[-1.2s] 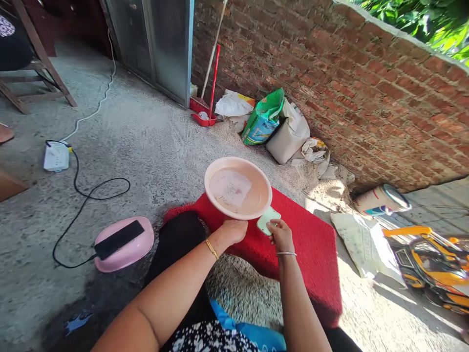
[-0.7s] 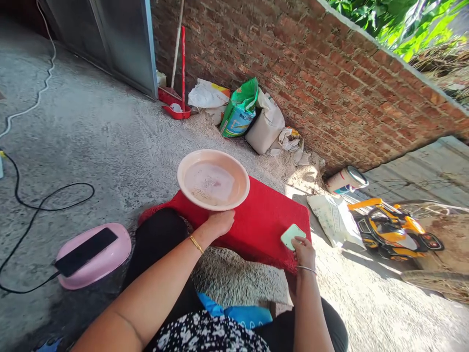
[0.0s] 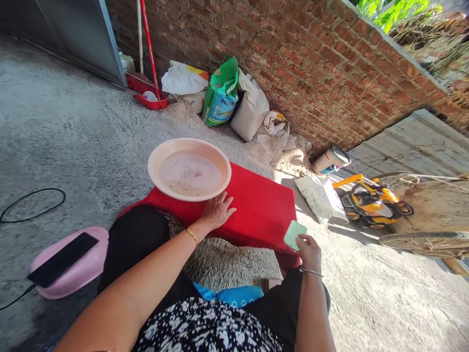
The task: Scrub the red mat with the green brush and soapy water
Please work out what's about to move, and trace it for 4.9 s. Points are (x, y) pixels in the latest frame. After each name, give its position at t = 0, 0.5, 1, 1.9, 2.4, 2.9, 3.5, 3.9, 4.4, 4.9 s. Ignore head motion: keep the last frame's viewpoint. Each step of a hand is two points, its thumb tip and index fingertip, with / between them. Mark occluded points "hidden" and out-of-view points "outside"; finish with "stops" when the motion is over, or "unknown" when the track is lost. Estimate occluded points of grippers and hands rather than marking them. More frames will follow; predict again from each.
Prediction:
light green scrub brush: (295, 235) (270, 236) (237, 236) (249, 246) (313, 263) (252, 214) (278, 219) (269, 211) (279, 223) (296, 241)
right hand: (293, 236)/(294, 235) (273, 241)/(273, 240) (247, 243)/(241, 244) (263, 255)/(254, 253) (317, 272)/(310, 269) (258, 218)/(257, 217) (282, 224)/(282, 222) (272, 214)/(271, 212) (284, 229)/(283, 227) (301, 244)/(301, 243)

